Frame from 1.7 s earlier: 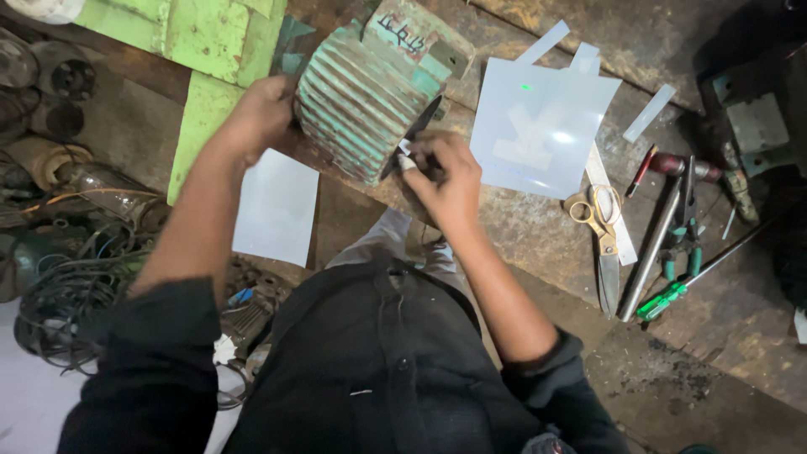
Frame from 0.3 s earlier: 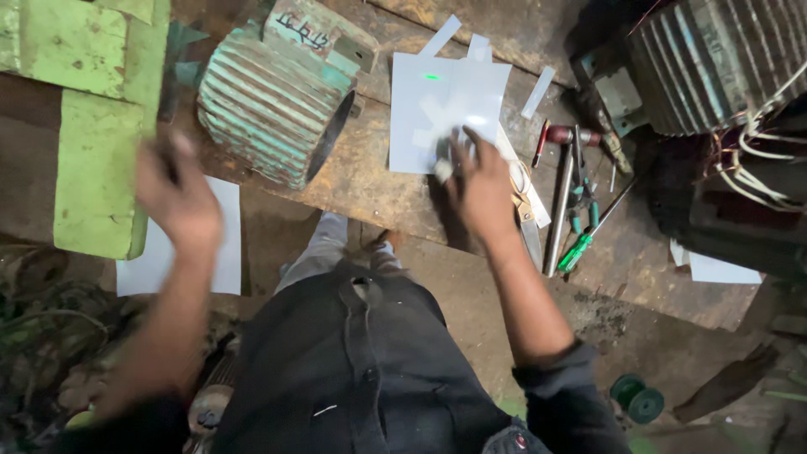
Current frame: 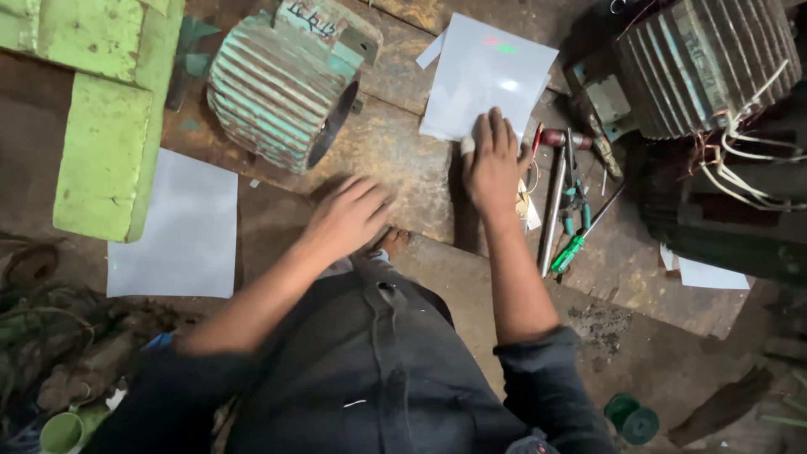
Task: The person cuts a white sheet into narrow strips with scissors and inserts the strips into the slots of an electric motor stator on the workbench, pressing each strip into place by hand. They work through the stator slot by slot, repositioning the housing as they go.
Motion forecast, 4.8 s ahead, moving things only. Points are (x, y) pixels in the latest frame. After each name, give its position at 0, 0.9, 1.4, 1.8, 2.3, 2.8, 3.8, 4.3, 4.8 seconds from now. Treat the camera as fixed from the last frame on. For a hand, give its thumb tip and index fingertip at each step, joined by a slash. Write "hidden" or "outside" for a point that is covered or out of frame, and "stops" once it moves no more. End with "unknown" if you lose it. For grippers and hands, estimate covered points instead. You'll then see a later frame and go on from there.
square white insulation sheet: (489, 78) (497, 96) stops
white insulation strip: hidden (419, 222) (459, 266) (534, 361) outside outside outside outside outside
left hand: (391, 206)/(390, 194) (407, 250)/(412, 236) (451, 264)/(452, 250) (527, 358)/(532, 352) outside outside outside outside outside
right hand: (469, 153)/(484, 112) (434, 230)/(431, 217) (472, 294)/(479, 276) (538, 381)/(549, 375) outside outside outside outside outside

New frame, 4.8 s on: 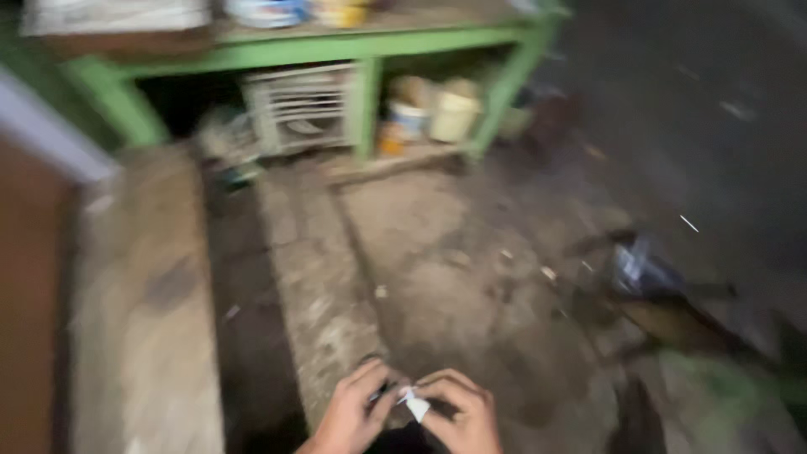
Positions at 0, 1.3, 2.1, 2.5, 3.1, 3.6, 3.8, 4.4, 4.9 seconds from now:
white insulation strip: (406, 395) outside hidden hidden outside outside outside hidden hidden
left hand: (397, 392)/(401, 382) outside unknown
right hand: (417, 406)/(418, 391) outside unknown

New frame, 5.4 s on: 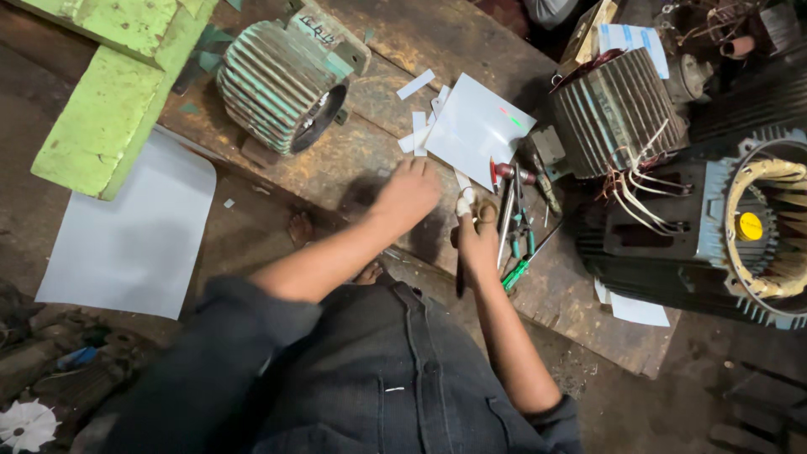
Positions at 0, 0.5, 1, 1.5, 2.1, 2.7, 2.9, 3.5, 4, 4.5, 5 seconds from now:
green ribbed motor stator housing: (288, 83) (288, 83) (288, 83) (288, 83) (288, 83) (288, 83) (288, 83) (290, 83) (339, 135) (366, 152) (307, 107)
brass-handled scissors: (468, 237) (444, 222) (437, 208) (448, 194) (451, 201) stops
white insulation strip: (425, 211) (410, 210) (407, 210) (375, 197) (327, 178) (323, 130) (323, 130) hidden hidden (371, 193) hidden
left hand: (427, 190)/(425, 182) (404, 239)/(414, 215) (403, 239)/(415, 215) (410, 204)/(424, 190) (317, 178)/(311, 163) (256, 199)/(250, 189) (244, 183)/(236, 173) (217, 85)/(224, 88) (256, 96)/(257, 97) (288, 121)/(291, 119) (286, 125)/(282, 119)
right hand: (460, 212)/(472, 202) (428, 215)/(432, 199) (427, 206)/(422, 188) (441, 191)/(457, 171) (341, 198)/(340, 170) (319, 133)/(328, 120) (325, 149)/(331, 132) (326, 154)/(335, 144) (400, 271)/(396, 257) (423, 312)/(417, 291) (350, 242)/(350, 221)

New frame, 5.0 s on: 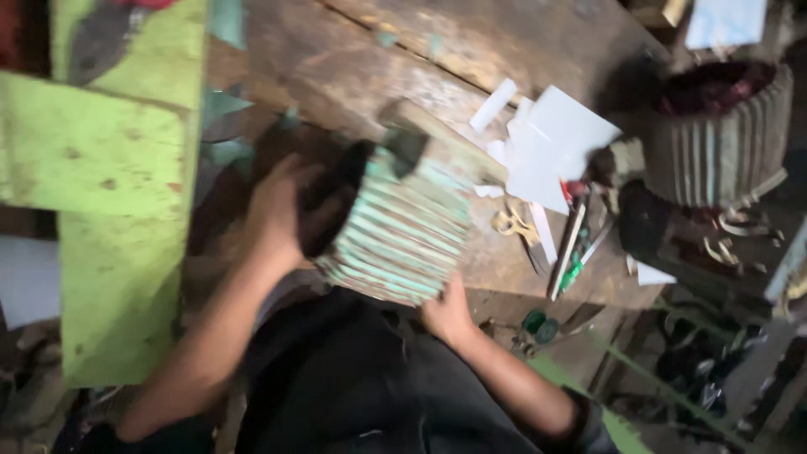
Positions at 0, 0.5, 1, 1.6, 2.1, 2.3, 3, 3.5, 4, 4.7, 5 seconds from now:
white insulation strip: hidden (477, 171) (471, 281) (535, 351) (520, 346) (514, 344) (488, 327) (505, 345) (508, 319) (481, 252) (469, 226)
left hand: (344, 198)/(325, 175) (233, 189)/(238, 186) (476, 295)/(479, 277) (534, 348)/(536, 340) (538, 334)/(534, 315) (531, 341)/(520, 322) (496, 342)/(500, 313) (497, 338)/(500, 330) (510, 328)/(509, 308) (514, 256)/(518, 247) (467, 263)/(478, 242)
right hand: (417, 281)/(412, 257) (477, 217)/(480, 205) (481, 277)/(480, 268) (546, 352)/(550, 345) (541, 322)/(541, 313) (537, 325)/(540, 313) (519, 323)/(518, 303) (519, 361)/(526, 354) (519, 327)/(521, 319) (524, 251)/(545, 234) (510, 233)/(521, 214)

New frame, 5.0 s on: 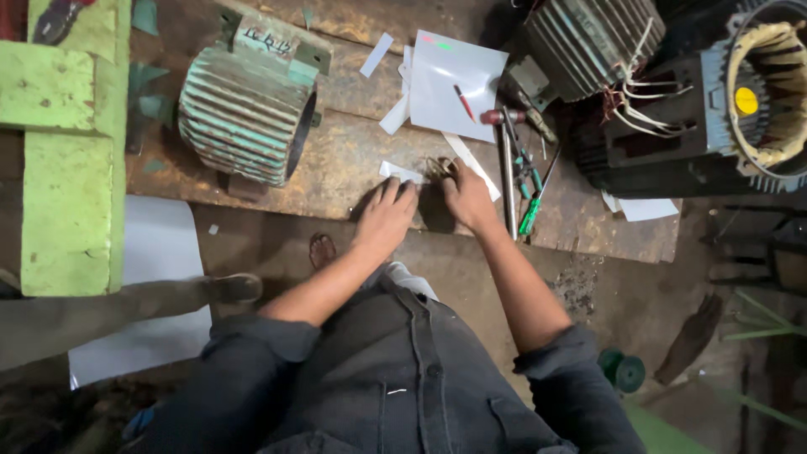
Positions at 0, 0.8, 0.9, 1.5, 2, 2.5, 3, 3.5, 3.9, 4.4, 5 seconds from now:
brass-handled scissors: (444, 173) (443, 160) (457, 165) (471, 178) (416, 174) (425, 155) (441, 135) (450, 146) (458, 154) stops
white insulation strip: (400, 173) (395, 166) (392, 166) (439, 185) (382, 178) (379, 176) (390, 139) (403, 95) (433, 96) (429, 125) (315, 133)
left hand: (408, 210)/(414, 189) (415, 196)/(423, 184) (417, 195)/(430, 180) (438, 168)/(430, 163) (405, 213)/(405, 187) (408, 204)/(411, 187) (418, 153)/(423, 139) (432, 112)/(429, 105) (427, 96)/(425, 88) (243, 4)/outside (173, 135)/(145, 113)
right hand: (439, 172)/(445, 154) (435, 163)/(437, 144) (442, 160)/(441, 152) (446, 171)/(443, 165) (417, 181)/(421, 163) (427, 161)/(426, 139) (452, 160)/(455, 126) (450, 139)/(452, 99) (446, 120)/(445, 92) (437, 137)/(435, 117) (314, 140)/(312, 122)

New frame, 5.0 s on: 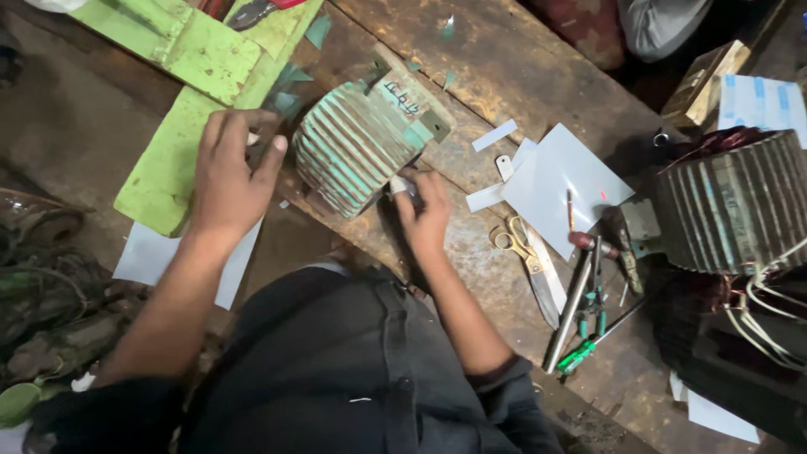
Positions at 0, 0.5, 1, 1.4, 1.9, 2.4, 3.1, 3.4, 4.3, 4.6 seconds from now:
green ribbed motor stator housing: (363, 141) (364, 145) (370, 145) (378, 156) (373, 158) (368, 151) stops
white insulation strip: hidden hidden hidden hidden hidden (472, 238) (459, 318) (446, 331) (426, 301) (422, 314)
left hand: (280, 143)/(268, 119) (291, 150)/(286, 134) (300, 133)/(310, 124) (298, 126)/(313, 122) (325, 141)/(346, 134) (272, 177)/(275, 182) (440, 282)/(449, 273) (436, 281)/(437, 276) (406, 284)/(423, 254) (404, 285)/(414, 262)
right hand: (398, 190)/(404, 174) (396, 202)/(409, 177) (398, 198)/(409, 182) (400, 205)/(408, 192) (401, 216)/(399, 196) (442, 286)/(452, 258) (500, 363)/(511, 346) (494, 375)/(517, 366) (475, 371)/(482, 354) (465, 363)/(480, 347)

